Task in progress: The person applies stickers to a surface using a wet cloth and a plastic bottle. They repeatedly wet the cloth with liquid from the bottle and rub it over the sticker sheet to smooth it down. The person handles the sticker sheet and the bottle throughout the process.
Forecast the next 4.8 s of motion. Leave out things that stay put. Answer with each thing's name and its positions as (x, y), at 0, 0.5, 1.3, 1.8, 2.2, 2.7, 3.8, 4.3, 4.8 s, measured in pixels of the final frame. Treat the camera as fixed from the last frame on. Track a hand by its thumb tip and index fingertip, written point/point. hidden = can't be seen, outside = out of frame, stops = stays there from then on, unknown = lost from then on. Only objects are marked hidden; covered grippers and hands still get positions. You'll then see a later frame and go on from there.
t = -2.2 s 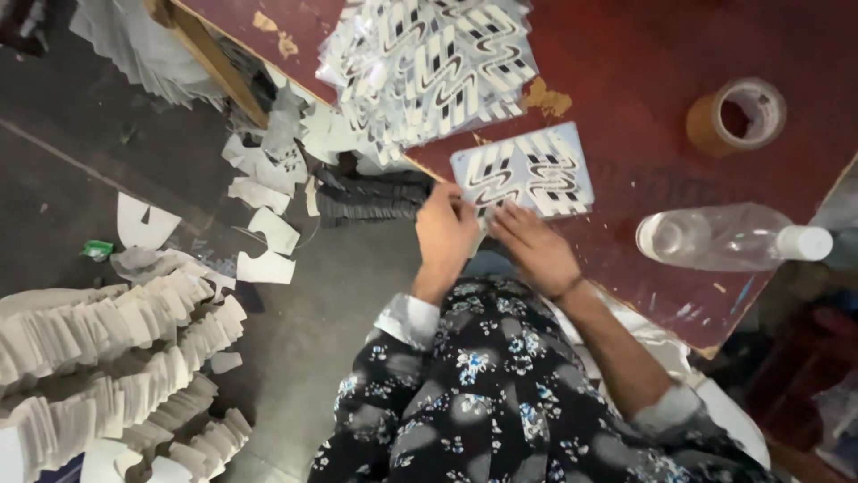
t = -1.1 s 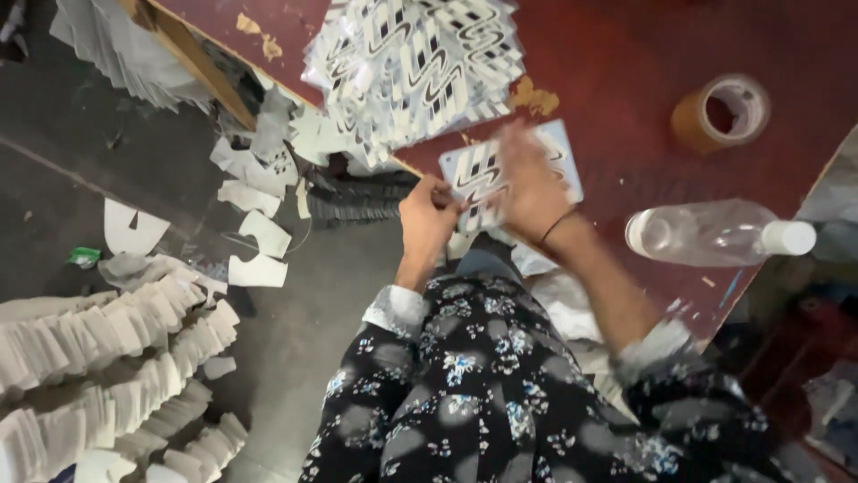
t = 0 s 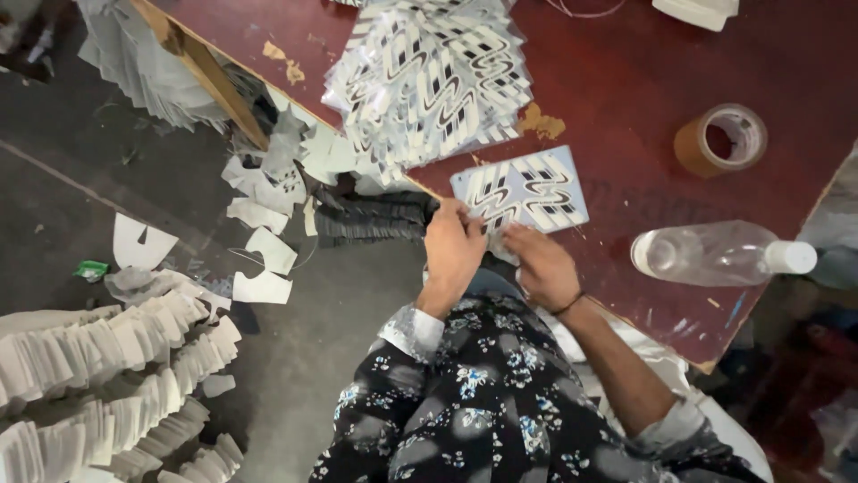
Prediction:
small gray cloth: (504, 241) (517, 195) (537, 123) (513, 176) (497, 212) (564, 171) hidden hidden hidden
black and white sticker sheet: (520, 193) (460, 76) (460, 76) (460, 76) (460, 76) (460, 76) hidden hidden hidden
black and white sticker sheet: hidden (515, 192) (511, 191) (514, 191) (513, 195) (505, 184) (466, 62) stops
left hand: (477, 218)/(464, 209) (447, 198)/(438, 189) (464, 220)/(453, 220) (459, 216)/(454, 219) (460, 217)/(454, 220) (456, 212)/(451, 213) (465, 221)/(452, 212) (461, 223)/(450, 215) (459, 225)/(451, 223)
right hand: (518, 259)/(500, 241) (584, 198)/(583, 183) (504, 188)/(525, 139) (471, 275)/(477, 214) (460, 287)/(481, 209) (523, 218)/(547, 174) (500, 259)/(524, 194) (459, 241)/(464, 175) (512, 284)/(520, 216)

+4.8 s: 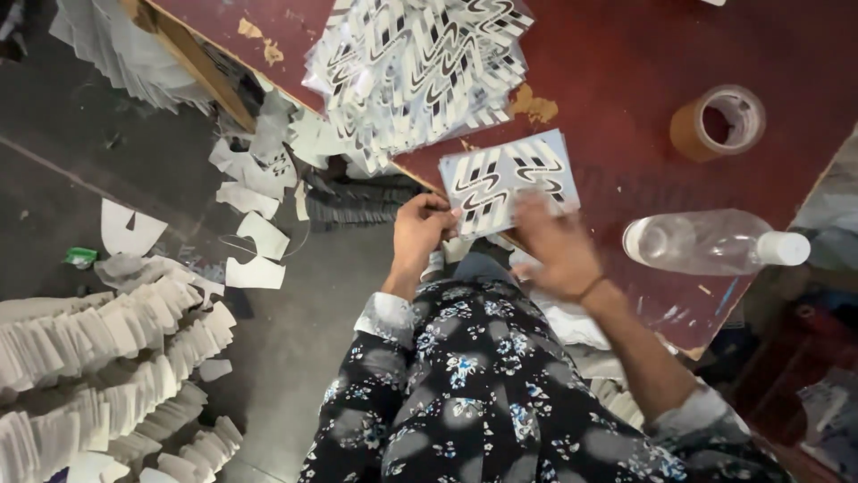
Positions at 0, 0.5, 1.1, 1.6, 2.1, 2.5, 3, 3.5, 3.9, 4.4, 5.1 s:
small gray cloth: hidden (542, 199) (568, 206) (590, 149) (479, 166) (517, 152) (566, 134) (565, 159) (563, 178) (561, 202) (582, 215)
black and white sticker sheet: (509, 184) (513, 179) (476, 68) (472, 60) (472, 60) (472, 60) (472, 60) (472, 60) (472, 60) hidden hidden
black and white sticker sheet: hidden hidden (520, 183) (511, 175) (520, 176) (520, 174) (515, 180) (519, 175) (517, 168) (496, 110) (477, 60)
left hand: (458, 211)/(450, 209) (465, 199)/(452, 200) (429, 134)/(414, 123) (469, 206)/(451, 198) (470, 206)/(455, 200) (467, 203)/(457, 199) (465, 198)/(457, 197) (465, 193)/(460, 196) (466, 192)/(457, 193) (439, 136)/(439, 140) (452, 182)/(442, 175)
right hand: (510, 272)/(521, 203) (551, 228)/(532, 206) (587, 215)/(583, 195) (519, 204)/(558, 151) (465, 227)/(481, 166) (478, 247)/(482, 177) (503, 201)/(534, 136) (484, 228)/(505, 162) (501, 226)/(535, 167) (577, 202)/(578, 185) (594, 215)/(599, 200)

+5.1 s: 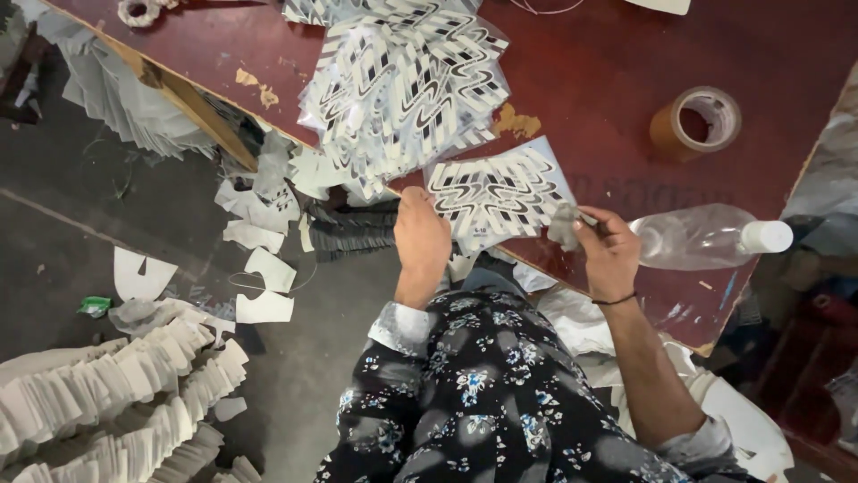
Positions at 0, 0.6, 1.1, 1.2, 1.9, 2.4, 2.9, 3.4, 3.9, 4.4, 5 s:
small gray cloth: (564, 225) (560, 229) (509, 211) (510, 203) (520, 140) (472, 215) (533, 225) hidden hidden hidden (486, 250)
black and white sticker sheet: (493, 197) (469, 105) (432, 70) (432, 70) (432, 70) (432, 70) hidden hidden hidden hidden hidden
black and white sticker sheet: hidden (503, 191) (492, 196) (494, 190) (497, 195) (492, 185) (485, 157) (435, 65) stops
black and white sticker sheet: hidden hidden hidden hidden hidden hidden (505, 212) (500, 190) (493, 189) (497, 186) (500, 195)
left hand: (434, 204)/(424, 198) (407, 141)/(391, 142) (448, 225)/(442, 225) (453, 229)/(444, 230) (452, 234)/(447, 236) (448, 228)/(444, 231) (438, 190)/(429, 188) (458, 225)/(447, 229) (456, 229)/(441, 230) (455, 221)/(444, 229) (460, 216)/(446, 229)
right hand: (575, 224)/(579, 209) (574, 229)/(575, 214) (528, 201)/(540, 172) (476, 245)/(490, 190) (478, 197)/(500, 142) (467, 280)/(469, 216) (539, 239)/(530, 217) (468, 248)/(482, 195) (509, 174)/(517, 129) (470, 240)/(476, 186) (502, 267)/(479, 241)

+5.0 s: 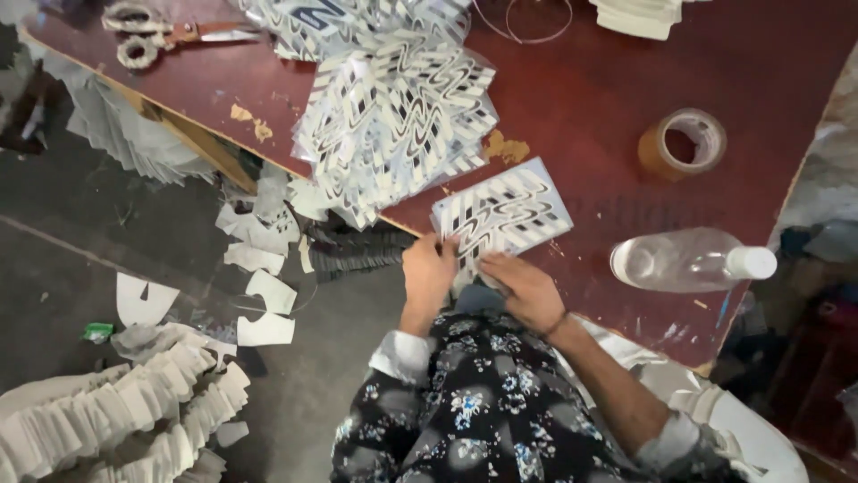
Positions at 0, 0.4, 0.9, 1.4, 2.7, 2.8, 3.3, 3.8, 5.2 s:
small gray cloth: (488, 272) (592, 308) (760, 328) (728, 317) (657, 298) (647, 292) (700, 315) (613, 317) (501, 226)
clear plastic bottle with white cap: (686, 260) (686, 260) (668, 289) (824, 291) (702, 299) (669, 267) (627, 232) (633, 245) (633, 245)
black and white sticker sheet: (500, 217) (437, 123) (397, 102) stops
left hand: (461, 238)/(448, 251) (423, 179)/(378, 157) (616, 325)/(628, 245) (626, 256)/(718, 224) (542, 276)/(613, 213) (535, 261)/(586, 191) (597, 248)/(561, 197) (506, 330)/(469, 305) (391, 266)/(361, 242)
right hand: (504, 289)/(480, 263) (605, 329)/(602, 296) (762, 363)/(774, 312) (726, 323)/(720, 284) (671, 309)/(664, 278) (660, 309)/(648, 280) (697, 316)/(692, 298) (614, 325)/(605, 304) (506, 231)/(509, 204)

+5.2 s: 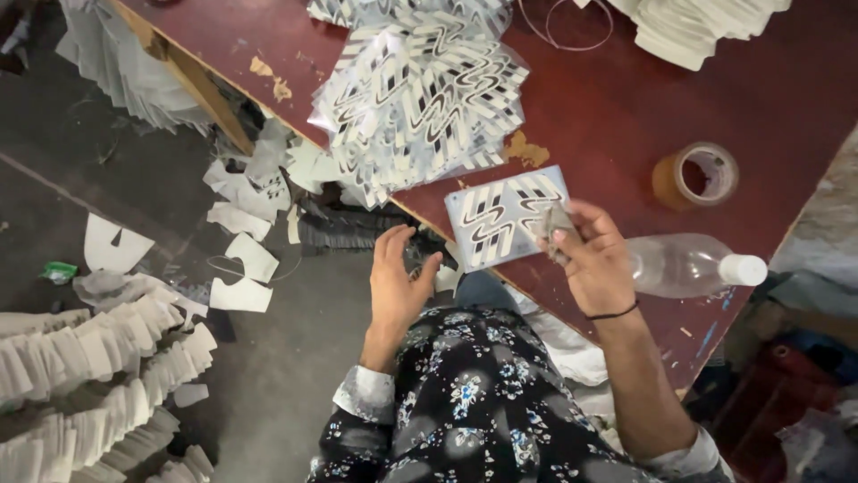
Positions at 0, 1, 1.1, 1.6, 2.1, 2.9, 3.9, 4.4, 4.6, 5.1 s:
small gray cloth: (556, 228) (578, 238) (577, 235) (555, 242) (545, 239) (495, 241) (501, 258) (545, 272) (554, 272) (551, 268)
left hand: (437, 255)/(410, 227) (479, 259)/(463, 233) (480, 258)/(464, 230) (476, 243)/(457, 234) (477, 247)/(451, 235) (472, 240)/(453, 237) (468, 217)/(454, 197) (469, 198)/(473, 189) (466, 195)/(471, 183) (461, 200)/(464, 186)
right hand: (560, 234)/(567, 208) (569, 240)/(567, 225) (566, 244)/(563, 220) (559, 232)/(559, 228) (579, 223)/(550, 223) (499, 275)/(489, 244) (514, 293)/(492, 264) (551, 276)/(550, 261) (559, 276)/(558, 261) (553, 270)/(553, 255)

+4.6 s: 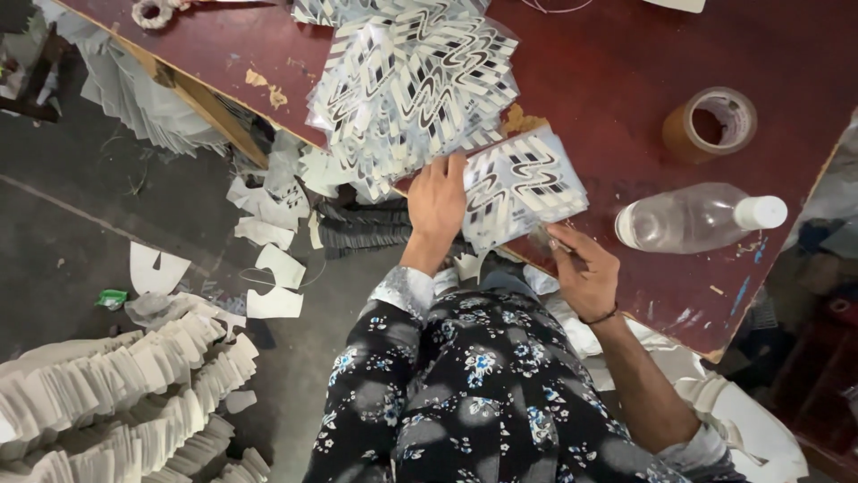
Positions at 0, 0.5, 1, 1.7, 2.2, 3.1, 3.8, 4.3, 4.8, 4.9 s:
small gray cloth: (550, 240) (546, 236) (521, 133) hidden hidden hidden (512, 209) hidden hidden hidden
black and white sticker sheet: (520, 186) (520, 183) (519, 183) (515, 178) (433, 90) (433, 90) hidden hidden hidden hidden
black and white sticker sheet: hidden hidden hidden hidden (516, 186) (503, 190) (421, 102) (429, 96) stops
black and white sticker sheet: hidden hidden hidden hidden hidden hidden (481, 188) (492, 182) (500, 185) (499, 191)
left hand: (456, 173)/(459, 160) (452, 178)/(454, 164) (449, 185)/(456, 172) (449, 169)/(453, 154) (466, 227)/(463, 230) (450, 222)/(446, 226) (369, 157)/(363, 156) (449, 217)/(438, 216) (459, 224)/(447, 221) (456, 224)/(447, 221)
right hand: (555, 244)/(552, 229) (548, 238)/(547, 223) (531, 169)/(514, 142) (562, 222)/(551, 203) (546, 225)/(536, 197) (466, 234)/(460, 191) (527, 209)/(524, 190) (470, 253)/(479, 192) (472, 197)/(480, 154) (462, 217)/(455, 175)

